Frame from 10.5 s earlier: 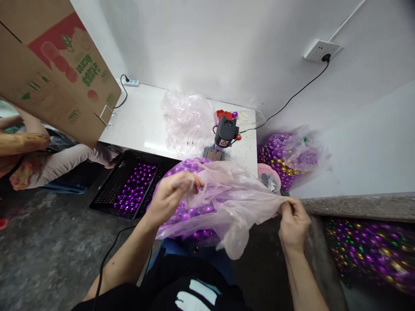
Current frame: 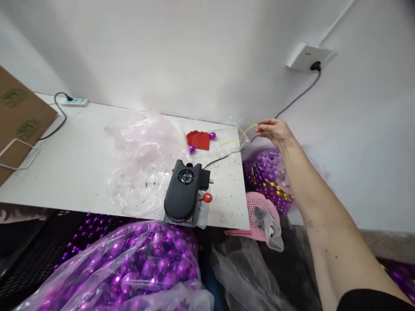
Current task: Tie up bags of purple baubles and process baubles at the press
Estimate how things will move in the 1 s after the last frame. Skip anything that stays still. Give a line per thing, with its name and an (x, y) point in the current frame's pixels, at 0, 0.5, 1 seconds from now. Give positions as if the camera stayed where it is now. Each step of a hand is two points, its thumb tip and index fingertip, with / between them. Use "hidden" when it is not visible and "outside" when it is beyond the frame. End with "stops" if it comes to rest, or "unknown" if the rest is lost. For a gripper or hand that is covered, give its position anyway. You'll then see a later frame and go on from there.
yellow tie strip: (245, 132) (333, 177) outside
right hand: (265, 117)/(254, 124) (306, 187)/(296, 174) outside

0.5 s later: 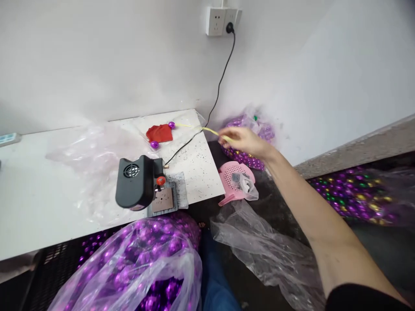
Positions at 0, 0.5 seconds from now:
yellow tie strip: (209, 130) outside
right hand: (222, 143)/(218, 136) outside

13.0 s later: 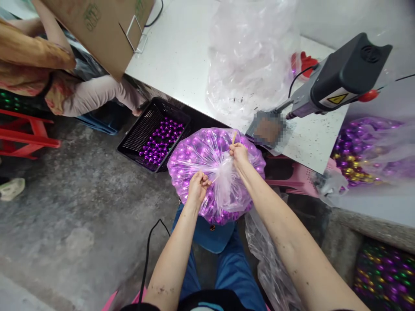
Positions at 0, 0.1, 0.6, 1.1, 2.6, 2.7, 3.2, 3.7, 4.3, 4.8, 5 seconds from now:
yellow tie strip: (222, 166) (222, 165) (201, 150) (203, 159) (214, 170) (214, 170) (214, 171) (209, 169) (213, 162) (207, 166) (211, 167)
left hand: (203, 168)/(202, 177) (203, 165)/(201, 175) (215, 157)/(212, 159) (212, 158)/(207, 154) (212, 172)/(210, 172) (210, 173)/(209, 174) (203, 181)/(206, 182) (197, 168)/(202, 175) (218, 168)/(215, 166) (211, 170)/(210, 163) (212, 169)/(212, 164)
right hand: (226, 140)/(226, 145) (227, 140)/(226, 144) (196, 148)/(203, 151) (209, 162)/(213, 164) (213, 163)/(218, 167) (213, 165)/(219, 167) (224, 161)/(226, 164) (227, 151)/(232, 155) (207, 153)/(215, 153) (211, 167)/(208, 165) (214, 170)/(214, 170)

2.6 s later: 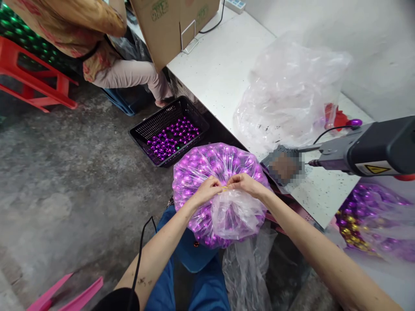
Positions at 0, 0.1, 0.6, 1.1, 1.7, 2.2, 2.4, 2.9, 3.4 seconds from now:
yellow tie strip: (225, 188) (224, 189) (224, 189) (220, 186) (227, 181) (218, 181) (222, 184) (223, 186) (227, 189)
left hand: (222, 190)/(220, 190) (221, 191)/(219, 191) (209, 195)/(212, 198) (209, 181)/(212, 189) (230, 189)/(226, 185) (221, 187)/(221, 179) (222, 187)/(224, 182) (223, 192)/(219, 179) (227, 194)/(227, 194)
right hand: (225, 181)/(228, 186) (225, 183)/(229, 187) (237, 183)/(237, 186) (245, 176)/(248, 180) (226, 170)/(232, 172) (222, 185)/(220, 181) (225, 189)/(224, 189) (227, 190)/(227, 191) (224, 188)/(228, 191)

